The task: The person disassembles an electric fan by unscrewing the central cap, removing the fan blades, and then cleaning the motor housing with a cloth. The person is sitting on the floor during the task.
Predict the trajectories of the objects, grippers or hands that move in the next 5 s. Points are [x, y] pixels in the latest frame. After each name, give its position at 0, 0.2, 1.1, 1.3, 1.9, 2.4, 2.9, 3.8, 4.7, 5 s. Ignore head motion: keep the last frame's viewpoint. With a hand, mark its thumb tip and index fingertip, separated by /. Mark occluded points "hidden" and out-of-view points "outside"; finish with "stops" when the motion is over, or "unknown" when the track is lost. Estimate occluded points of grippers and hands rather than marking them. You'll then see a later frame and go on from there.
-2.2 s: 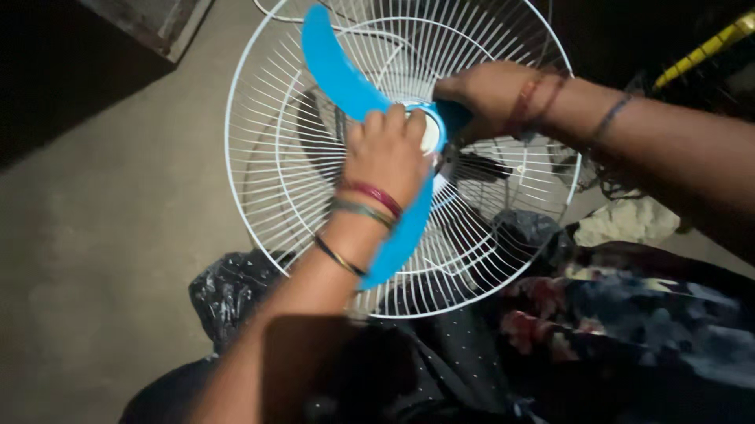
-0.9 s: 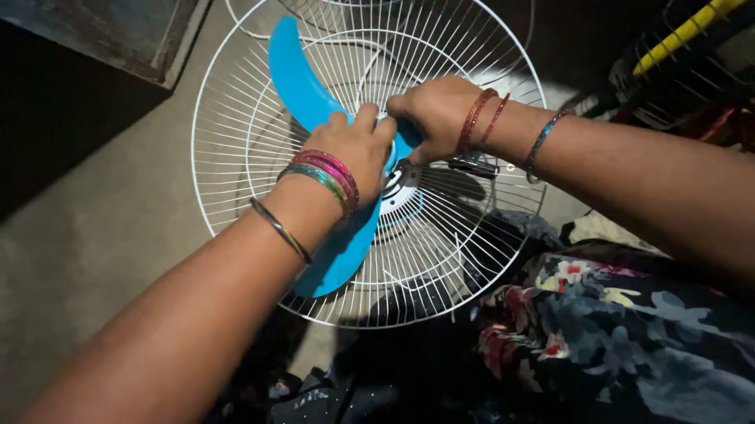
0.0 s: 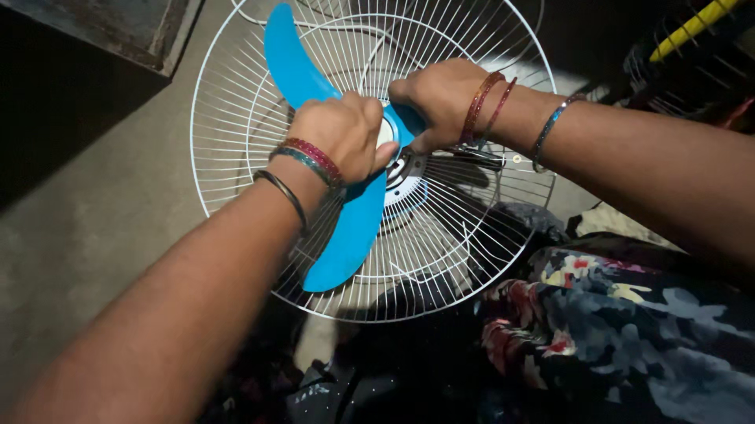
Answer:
left hand: [393, 143]/[358, 118] [377, 96]/[346, 126] [368, 163]/[369, 126] [380, 151]/[357, 119] [378, 165]/[349, 119] [386, 149]/[351, 116] [386, 168]/[363, 112] [386, 145]/[354, 115] [387, 157]/[348, 116] [358, 166]/[350, 128]
right hand: [418, 152]/[404, 103] [409, 154]/[402, 105] [416, 158]/[404, 110] [413, 156]/[402, 108] [410, 158]/[403, 110] [407, 159]/[397, 107] [407, 162]/[399, 114] [394, 158]/[378, 109] [398, 162]/[384, 107] [402, 165]/[393, 111]

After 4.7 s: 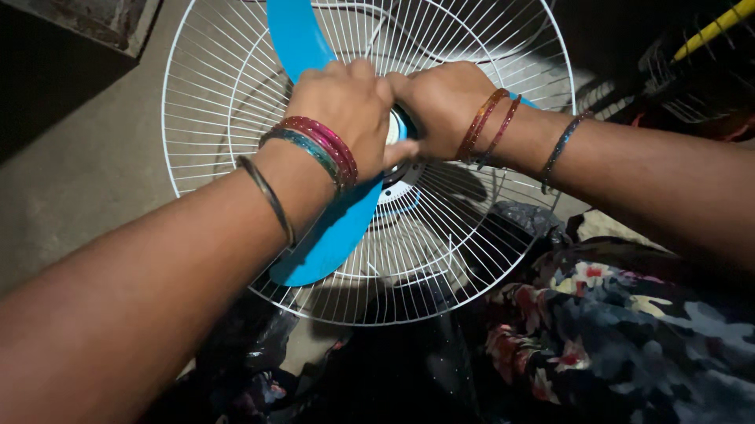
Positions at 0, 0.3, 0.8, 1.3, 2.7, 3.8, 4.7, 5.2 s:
left hand: [400, 148]/[361, 103] [371, 156]/[363, 116] [390, 137]/[344, 127] [377, 143]/[380, 105] [400, 110]/[365, 127] [398, 149]/[377, 106] [411, 120]/[366, 112] [409, 117]/[365, 108]
right hand: [411, 153]/[398, 95] [415, 156]/[407, 100] [416, 157]/[411, 101] [412, 156]/[401, 101] [412, 158]/[413, 104] [412, 161]/[410, 109] [416, 155]/[418, 113] [417, 155]/[419, 115]

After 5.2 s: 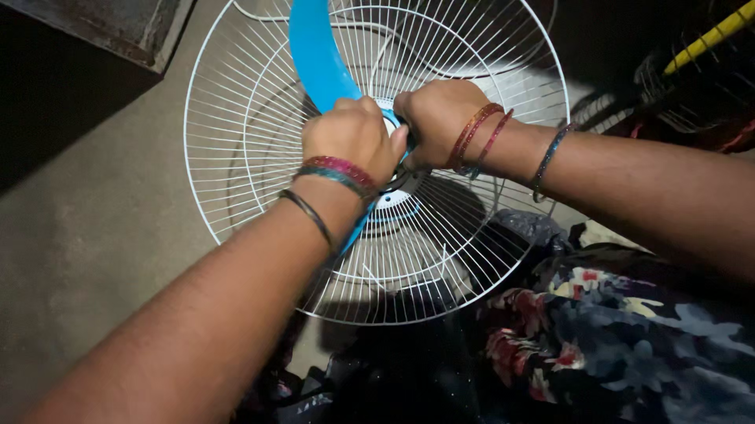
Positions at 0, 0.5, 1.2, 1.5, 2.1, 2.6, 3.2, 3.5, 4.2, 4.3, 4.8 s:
round white fan cap: [385, 132] [388, 139] [380, 134] [364, 140] stops
blue three-blade fan propeller: [382, 139] [386, 141] [380, 137] [377, 140] [371, 141] [366, 146] [357, 146] stops
fan body with white wire grille: [377, 145] [377, 145] [377, 145] [377, 145] [377, 145] [365, 146] [356, 145] [355, 145] [366, 139] [364, 138] [357, 144]
left hand: [406, 128]/[365, 119] [372, 161]/[375, 126] [392, 150]/[347, 127] [401, 174]/[312, 112] [373, 184]/[341, 117] [395, 177]/[324, 139] [395, 161]/[337, 168] [391, 161]/[336, 155] [274, 170]/[238, 166] [252, 190]/[193, 189] [245, 225]/[207, 224]
right hand: [414, 164]/[416, 126] [421, 172]/[418, 130] [415, 142]/[413, 135] [416, 139]/[418, 131] [409, 147]/[409, 143] [478, 60]/[505, 34] [487, 44]/[494, 59] [496, 46]/[492, 81] [498, 32]/[512, 56] [494, 24]/[493, 50] [484, 28]/[479, 57]

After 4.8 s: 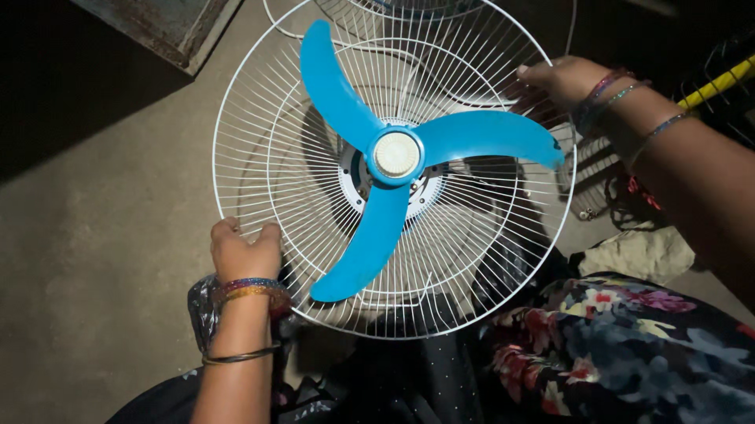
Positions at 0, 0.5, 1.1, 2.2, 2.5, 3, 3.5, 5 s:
left hand: [270, 226]/[231, 222] [269, 220]/[230, 214] [294, 197]/[273, 181] [395, 205]/[378, 188] [390, 180]/[370, 170] [371, 146]/[391, 161] [358, 143]/[384, 149] [361, 141]/[396, 141]
right hand: [519, 69]/[509, 94] [520, 85]/[518, 103] [508, 64]/[531, 24] [445, 173]/[416, 127] [419, 158]/[401, 118] [402, 186]/[408, 138] [395, 191]/[418, 133] [432, 201]/[395, 161]

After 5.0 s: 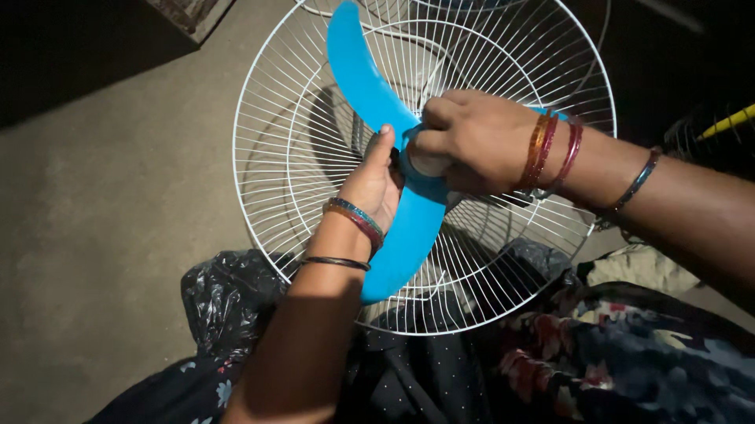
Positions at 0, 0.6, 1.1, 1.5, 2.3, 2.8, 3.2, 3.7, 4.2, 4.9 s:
left hand: [385, 127]/[417, 131] [412, 126]/[417, 129] [394, 122]/[407, 113] [402, 123]/[413, 120] [403, 125]/[416, 142] [393, 121]/[412, 120] [403, 124]/[417, 138] [397, 119]/[417, 122] [400, 122]/[418, 149] [397, 122]/[418, 131]
right hand: [455, 194]/[422, 149] [429, 176]/[431, 129] [418, 191]/[456, 128] [422, 165]/[448, 128] [454, 197]/[421, 138] [413, 164]/[448, 131] [428, 170]/[455, 131] [405, 176]/[451, 131] [425, 170]/[441, 134] [411, 172]/[441, 131]

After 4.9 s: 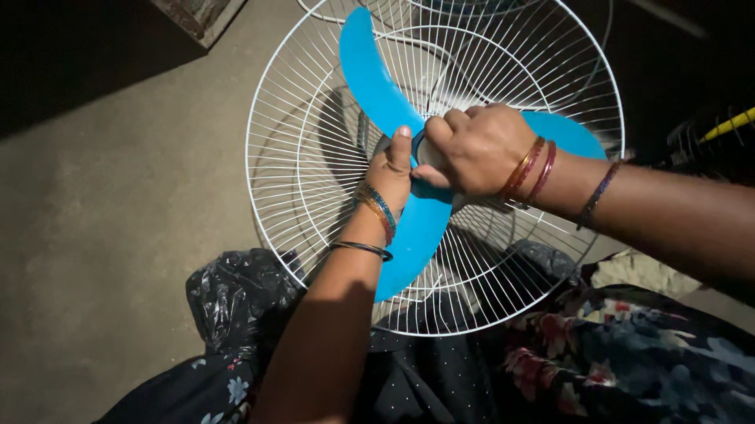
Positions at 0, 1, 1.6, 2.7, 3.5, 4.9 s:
round white fan cap: [433, 152] [518, 111] [510, 124] [502, 130] [525, 132] [554, 195]
left hand: [402, 126]/[422, 135] [412, 123]/[418, 122] [427, 152]/[426, 139] [420, 130]/[418, 135] [228, 138]/[236, 153] [409, 137]/[414, 133]
right hand: [417, 175]/[446, 134] [527, 62]/[485, 99] [518, 82]/[479, 117] [504, 92]/[477, 129] [525, 121]/[499, 129] [625, 220]/[601, 212]

